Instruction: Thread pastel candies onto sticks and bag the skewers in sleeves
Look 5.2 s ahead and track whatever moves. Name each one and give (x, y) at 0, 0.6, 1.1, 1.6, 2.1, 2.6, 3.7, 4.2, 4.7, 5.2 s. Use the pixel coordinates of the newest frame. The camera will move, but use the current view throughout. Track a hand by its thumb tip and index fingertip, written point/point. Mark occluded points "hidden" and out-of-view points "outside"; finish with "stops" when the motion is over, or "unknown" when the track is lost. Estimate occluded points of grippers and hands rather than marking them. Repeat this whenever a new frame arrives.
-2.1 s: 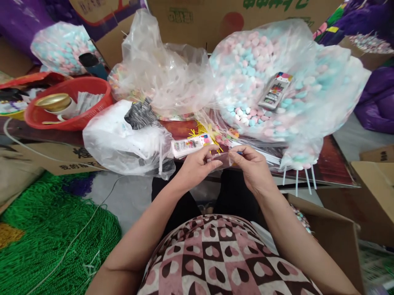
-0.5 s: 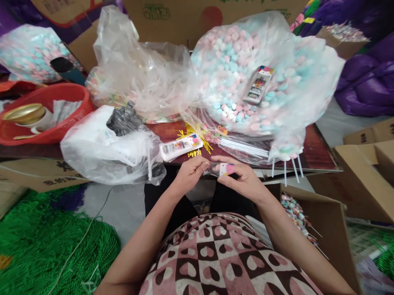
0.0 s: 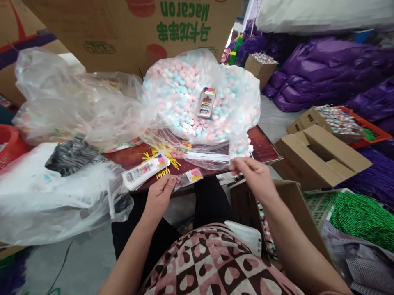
clear printed candy sleeve: (186, 179) (182, 171) (179, 178) (180, 180) (181, 178) (187, 180) (185, 182) (172, 183) (178, 182) (177, 181)
pastel candy skewer: hidden (257, 143) (227, 163) (216, 172) (222, 172) (230, 163) (184, 163) (206, 171) (211, 172) (212, 171)
left hand: (176, 177)/(178, 184) (171, 173)/(175, 179) (168, 177)/(175, 180) (170, 179)/(178, 178) (170, 181)/(178, 177) (175, 183)/(182, 177) (176, 182)/(183, 179) (162, 184)/(170, 182) (167, 184)/(174, 183) (167, 184)/(174, 184)
right hand: (236, 160)/(231, 164) (267, 152)/(265, 155) (247, 173)/(247, 176) (237, 180)/(237, 179) (241, 179)/(242, 181) (239, 177)/(239, 180) (202, 177)/(202, 180) (225, 178)/(223, 179) (234, 177)/(233, 176) (235, 175)/(235, 173)

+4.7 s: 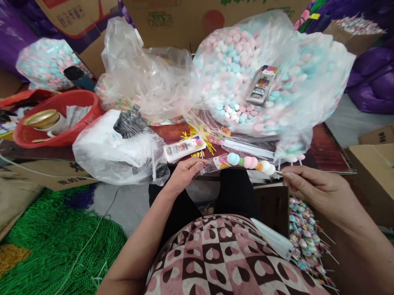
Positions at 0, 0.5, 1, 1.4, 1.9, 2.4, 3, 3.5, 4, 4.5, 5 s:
clear printed candy sleeve: (213, 164) (213, 163) (214, 166) (216, 167) (221, 174) (218, 163) (203, 131) (200, 127) (199, 123) (194, 130) (182, 136)
pastel candy skewer: (252, 163) (253, 162) (251, 165) (251, 166) (242, 176) (239, 167) (221, 152) (214, 148) (212, 145) (207, 148) (203, 153)
left hand: (203, 163)/(209, 164) (204, 163)/(208, 165) (206, 164)/(210, 165) (208, 165)/(212, 165) (214, 167)/(218, 171) (214, 158)/(218, 161) (182, 119)/(215, 117) (211, 123)/(212, 130) (206, 133)/(209, 120) (208, 135)/(210, 136) (184, 124)/(190, 127)
right hand: (283, 175)/(279, 173) (286, 172)/(282, 171) (282, 175)/(280, 175) (282, 178)/(279, 178) (272, 179)/(269, 185) (261, 176)/(257, 178) (236, 168)/(232, 172) (228, 167)/(223, 169) (224, 168)/(220, 171) (224, 167)/(219, 174) (222, 173)/(219, 171)

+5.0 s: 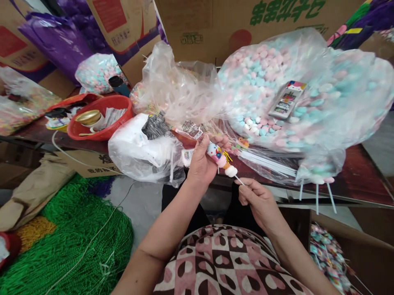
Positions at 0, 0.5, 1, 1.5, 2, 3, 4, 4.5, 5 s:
clear printed candy sleeve: (204, 143) (204, 142) (205, 145) (213, 144) (202, 142) (205, 146) (216, 145) (227, 149) (230, 154)
pastel candy skewer: (222, 161) (222, 163) (219, 160) (221, 161) (217, 158) (213, 157) (218, 155) (225, 160) (228, 161)
left hand: (208, 132)/(213, 136) (208, 136)/(216, 143) (214, 146)/(218, 141) (226, 150)/(230, 153) (217, 151)/(221, 143) (213, 149)/(220, 151) (224, 163)/(229, 164) (227, 170)/(227, 174) (229, 171)/(228, 175)
right hand: (240, 184)/(236, 181) (237, 186)/(233, 195) (234, 182)/(228, 188) (233, 182)/(227, 188) (235, 181)/(229, 180) (229, 179)/(225, 184) (241, 169)/(235, 165) (232, 168)/(228, 167) (232, 170)/(232, 172)

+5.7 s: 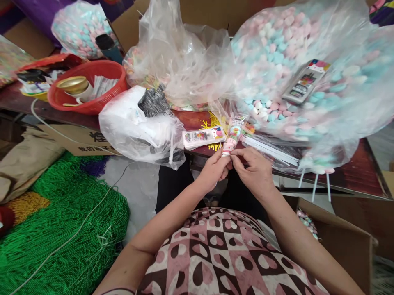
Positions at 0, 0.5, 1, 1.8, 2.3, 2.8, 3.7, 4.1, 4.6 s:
clear printed candy sleeve: (233, 135) (234, 134) (238, 140) (246, 144) (237, 142) (236, 142) (238, 145) (237, 145) (231, 144)
pastel candy skewer: (231, 143) (231, 143) (235, 144) (242, 147) (236, 146) (234, 146) (236, 148) (235, 149) (230, 147)
right hand: (234, 155)/(230, 154) (235, 154)/(232, 155) (238, 160)/(236, 162) (240, 164)/(238, 167) (240, 158)/(238, 154) (241, 158)/(238, 158) (242, 159)/(239, 157) (242, 158)/(237, 158) (238, 161)/(234, 162)

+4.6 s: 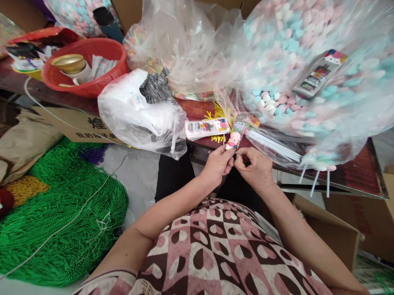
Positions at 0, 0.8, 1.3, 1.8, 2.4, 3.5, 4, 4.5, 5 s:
clear printed candy sleeve: (236, 135) (237, 136) (236, 135) (236, 135) (241, 134) (226, 121) (231, 125) (232, 128) (228, 132)
pastel candy skewer: (235, 138) (235, 139) (234, 139) (234, 138) (238, 139) (229, 129) (232, 130) (234, 133) (233, 139)
left hand: (238, 147)/(235, 153) (237, 152)/(237, 153) (235, 150)/(236, 154) (234, 150)/(237, 151) (235, 147)/(236, 150) (239, 142)/(234, 136) (235, 146)/(236, 142) (231, 147)/(232, 150) (234, 160)/(235, 165)
right hand: (242, 154)/(237, 154) (240, 150)/(236, 149) (238, 150)/(235, 147) (240, 149)/(235, 150) (238, 152)/(237, 154) (233, 151)/(236, 134) (240, 152)/(239, 138) (241, 156)/(240, 140) (243, 158)/(240, 143)

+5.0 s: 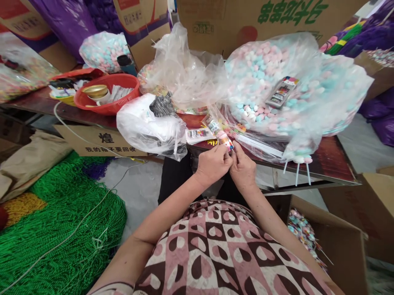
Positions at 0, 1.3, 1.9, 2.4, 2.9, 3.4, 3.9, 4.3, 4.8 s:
clear printed candy sleeve: (219, 133) (220, 137) (229, 141) (226, 143) (235, 148) (264, 177) (265, 166) (206, 118) (195, 103)
pastel candy skewer: (223, 138) (223, 145) (230, 149) (225, 147) (237, 157) (260, 184) (261, 169) (205, 120) (196, 105)
left hand: (226, 154)/(227, 158) (227, 154)/(224, 161) (226, 159)/(226, 157) (251, 166)/(237, 173) (262, 173)/(254, 178) (276, 200)/(265, 199) (262, 178)/(253, 186) (207, 128)/(207, 139) (197, 109)/(201, 116)
right hand: (233, 152)/(230, 142) (233, 170)/(226, 170) (235, 175)/(226, 175) (235, 182)/(225, 182) (258, 188)/(246, 184) (268, 177)/(254, 164) (261, 164)/(255, 157) (229, 140)/(227, 138) (229, 135)/(230, 137)

